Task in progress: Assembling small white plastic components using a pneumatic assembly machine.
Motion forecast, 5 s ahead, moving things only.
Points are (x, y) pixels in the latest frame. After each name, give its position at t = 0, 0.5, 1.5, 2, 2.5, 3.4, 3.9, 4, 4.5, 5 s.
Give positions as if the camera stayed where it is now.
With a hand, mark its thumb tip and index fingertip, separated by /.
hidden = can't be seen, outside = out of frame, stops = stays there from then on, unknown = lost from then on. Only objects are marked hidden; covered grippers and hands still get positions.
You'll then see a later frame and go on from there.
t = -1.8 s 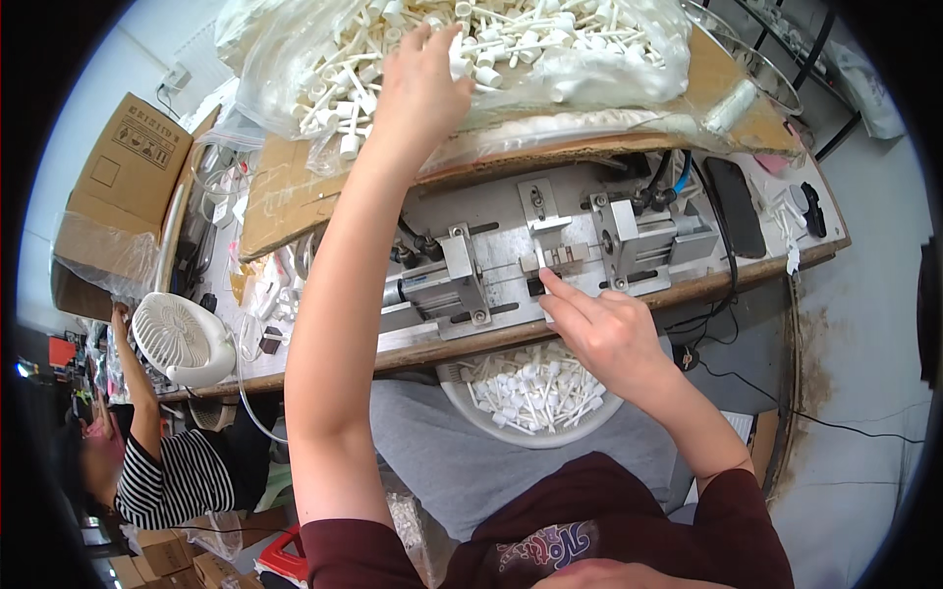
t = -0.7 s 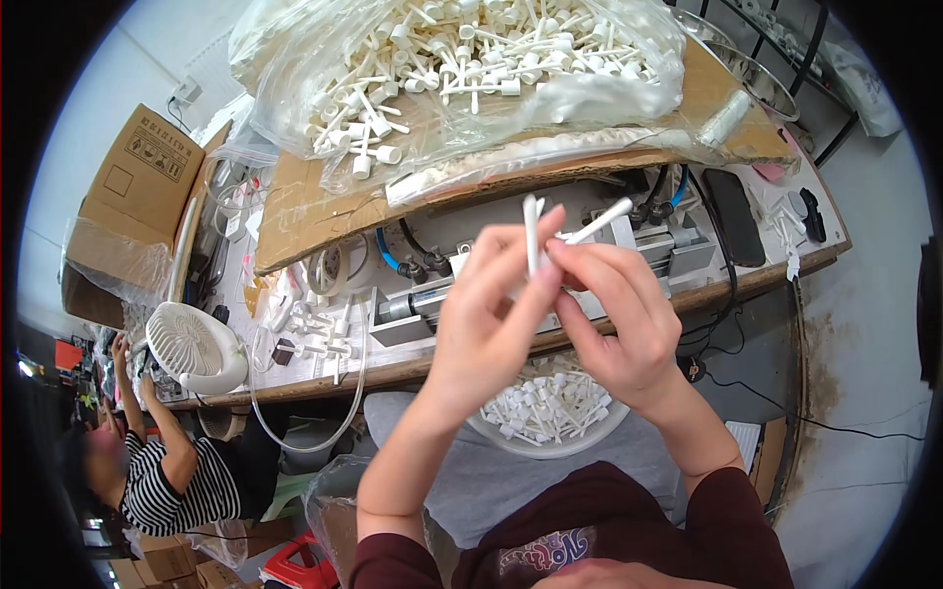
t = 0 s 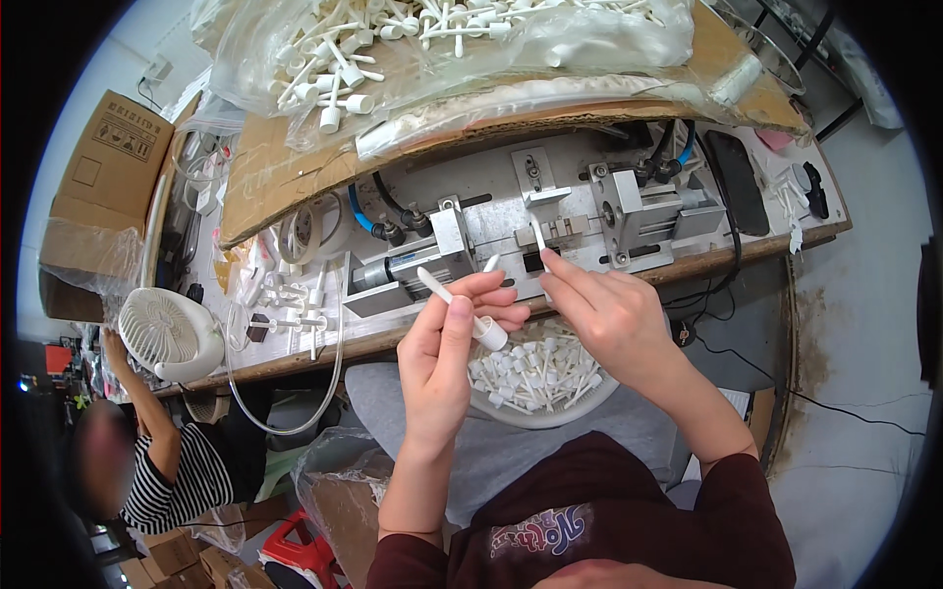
white plastic applicator cap: (461, 306) (465, 307) (538, 243) hidden hidden hidden hidden hidden hidden hidden
white plastic applicator cap: (489, 268) (481, 260) (475, 293) (533, 292) (535, 236) (533, 224) hidden hidden hidden hidden
white plastic applicator cap: hidden hidden hidden hidden hidden (589, 51) (606, 288) (605, 289) (538, 237) (536, 226)
white plastic applicator cap: hidden hidden hidden hidden hidden outside (572, 233) (579, 223) (663, 198) (651, 193)
left hand: (455, 297)/(489, 272) (456, 297)/(499, 267) (509, 345)/(468, 279) (552, 344)/(543, 315) (554, 299)/(550, 270) (557, 294)/(551, 256) (586, 328)/(571, 252) (594, 339)/(590, 277) (543, 302)/(551, 268) (547, 295)/(548, 269)
right hand: (569, 307)/(558, 281) (553, 326)/(536, 295) (543, 284)/(539, 256) (500, 32)/(433, 12) (505, 51)/(463, 28) (551, 4)/(563, 21) (559, 228)/(558, 225) (561, 226)/(560, 221) (621, 197)/(626, 174) (638, 238)/(648, 175)

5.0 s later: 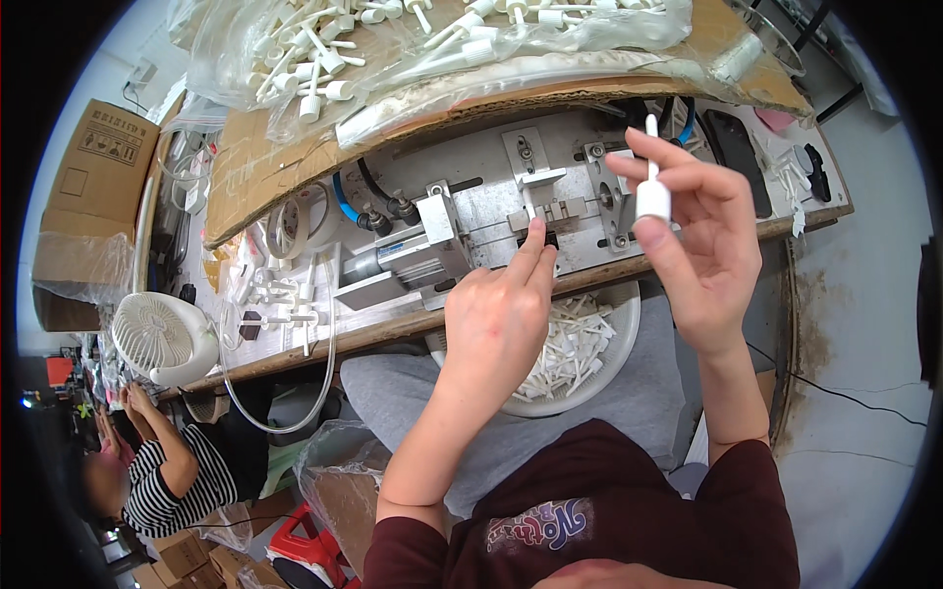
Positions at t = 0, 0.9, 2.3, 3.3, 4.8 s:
white plastic applicator cap: (653, 174) (530, 210) hidden hidden hidden
white plastic applicator cap: hidden hidden (478, 290) (539, 242) hidden
white plastic applicator cap: hidden hidden (434, 276) (460, 272) (528, 203)
left hand: (544, 282)/(544, 255) (435, 54)/(443, 29) (437, 287)/(457, 245) (498, 311)/(494, 257) (547, 283)/(546, 256)
right hand: (639, 222)/(649, 155) (562, 277)/(561, 271) (565, 291)/(548, 261) (575, 296)/(566, 277) (536, 32)/(513, 15)

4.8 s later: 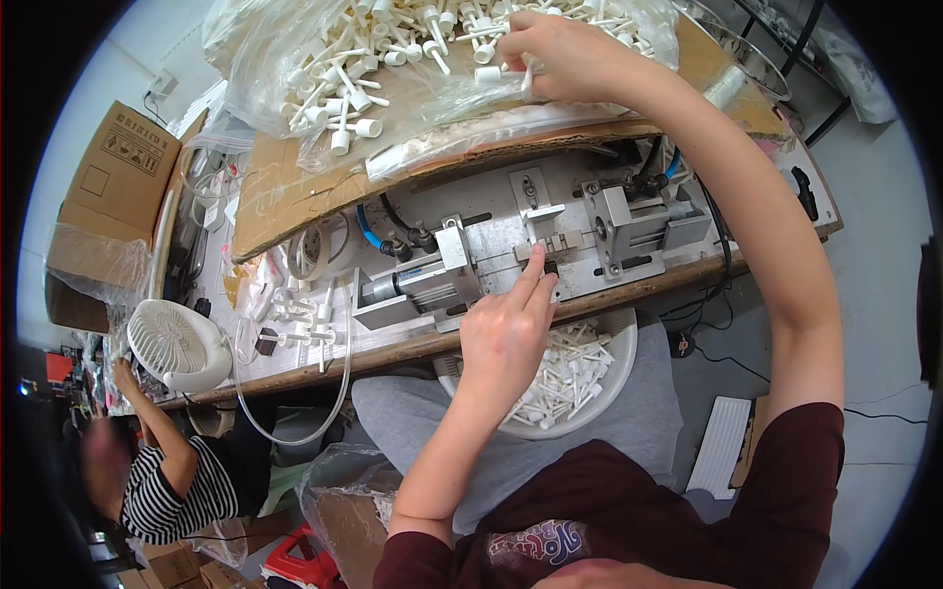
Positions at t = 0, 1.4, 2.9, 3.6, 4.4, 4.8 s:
white plastic applicator cap: hidden (609, 227) (535, 246) hidden hidden hidden
white plastic applicator cap: hidden (637, 315) (627, 273) (537, 267) (534, 244) (552, 292)
left hand: (548, 308)/(547, 283) (553, 325)/(549, 293) (551, 306)/(549, 282) (549, 319)/(546, 293) (549, 304)/(548, 281) (569, 338)/(561, 304)
right hand: (540, 78)/(519, 62) (588, 272)/(582, 237) (655, 288)/(647, 227) (605, 84)/(583, 64) (570, 76)/(548, 66) (579, 24)/(564, 10)

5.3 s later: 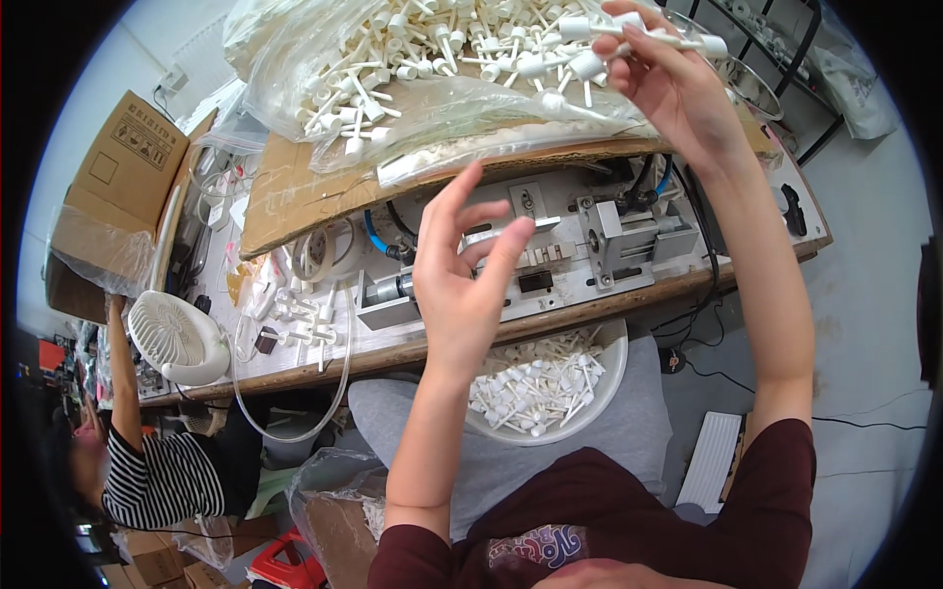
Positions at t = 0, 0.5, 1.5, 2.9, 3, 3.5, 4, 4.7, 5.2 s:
white plastic applicator cap: hidden (538, 293) (537, 265) hidden hidden hidden hidden hidden hidden
white plastic applicator cap: hidden hidden hidden (594, 323) (558, 301) (533, 256) (540, 287) hidden hidden
white plastic applicator cap: hidden hidden hidden (602, 346) (603, 322) (612, 314) (575, 320) (532, 255) hidden
white plastic applicator cap: (685, 43) (676, 217) (627, 368) (642, 288) (652, 280) (670, 280) (659, 272) (652, 315) (553, 312)
left hand: (524, 229)/(483, 171) (549, 343)/(536, 299) (592, 351)/(577, 301) (576, 368)/(582, 331) (565, 358)/(562, 323) (547, 314)/(545, 290) (572, 360)/(566, 329) (550, 320)/(546, 294) (559, 349)/(551, 300)
right hand: (632, 32)/(608, 19) (640, 214)/(615, 183) (583, 343)/(579, 303) (609, 298)/(595, 293) (616, 285)/(601, 276) (644, 278)/(631, 278) (631, 271)/(607, 264) (614, 308)/(623, 280) (568, 256)/(546, 219)

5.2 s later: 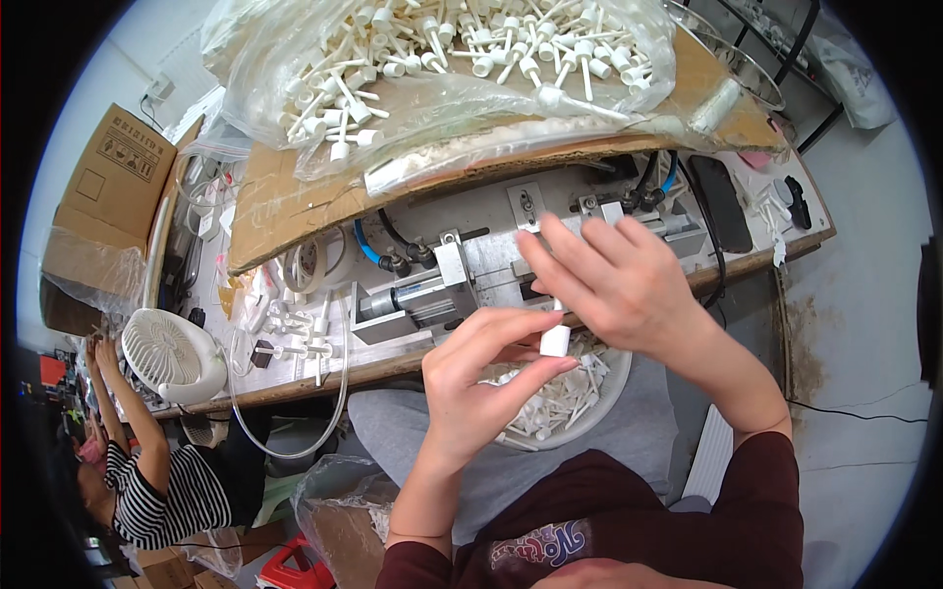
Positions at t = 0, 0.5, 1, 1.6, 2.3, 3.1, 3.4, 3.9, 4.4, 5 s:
white plastic applicator cap: (556, 324) (529, 258) (531, 253) hidden hidden hidden hidden hidden hidden hidden
white plastic applicator cap: hidden hidden hidden hidden hidden (616, 142) (602, 303) (533, 301) (531, 258) (538, 307)
white plastic applicator cap: hidden hidden hidden hidden hidden hidden (622, 267) (600, 314) (601, 315) (560, 307)
white plastic applicator cap: hidden hidden hidden hidden hidden hidden (634, 364) (622, 380) (642, 372) (622, 373)
left hand: (562, 363)/(553, 313) (549, 320)/(545, 298) (550, 318)/(547, 295) (590, 410)/(585, 393) (553, 424)/(548, 423) (583, 433)/(572, 430) (576, 382)/(564, 345) (542, 345)/(543, 316) (544, 319)/(543, 295) (582, 365)/(582, 333)
right hand: (570, 264)/(545, 225) (544, 81)/(481, 63) (523, 86)/(508, 68) (563, 56)/(543, 40) (561, 41)/(541, 26) (630, 158)/(607, 126) (604, 324)/(605, 281) (587, 346)/(599, 295) (607, 343)/(608, 286) (582, 342)/(575, 294)

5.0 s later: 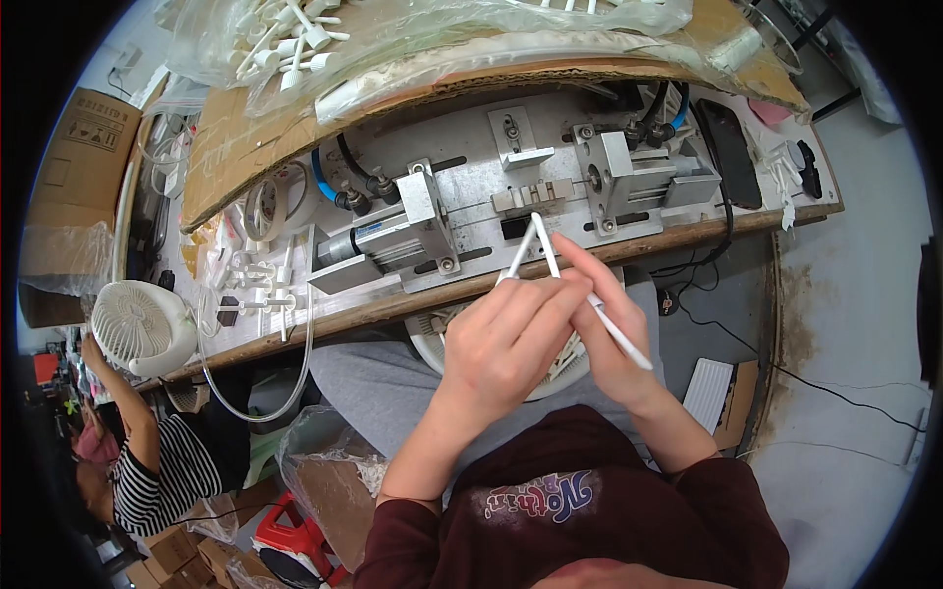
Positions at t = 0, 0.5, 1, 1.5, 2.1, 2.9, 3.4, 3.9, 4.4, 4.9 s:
white plastic applicator cap: (548, 250) (515, 189) (522, 218) hidden hidden hidden hidden hidden hidden hidden
white plastic applicator cap: (617, 331) (653, 302) (629, 252) (520, 216) (515, 191) hidden hidden hidden hidden hidden
white plastic applicator cap: hidden hidden outside (510, 0) (547, 114) (524, 237) (536, 234) (517, 199) (513, 190) hidden
white plastic applicator cap: hidden hidden hidden hidden hidden hidden hidden outside outside (525, 203)
left hand: (572, 319)/(574, 282) (531, 265)/(531, 237) (577, 299)/(577, 261) (530, 271)/(529, 241) (536, 268)/(532, 232) (526, 293)/(531, 256) (540, 287)/(543, 257) (534, 270)/(532, 243) (531, 266)/(530, 235) (540, 275)/(522, 229)
right hand: (572, 293)/(566, 236) (646, 270)/(610, 311) (616, 214)/(606, 256) outside (556, 122)/(556, 103) outside (559, 9)/outside outside outside (562, 261)/(537, 210)

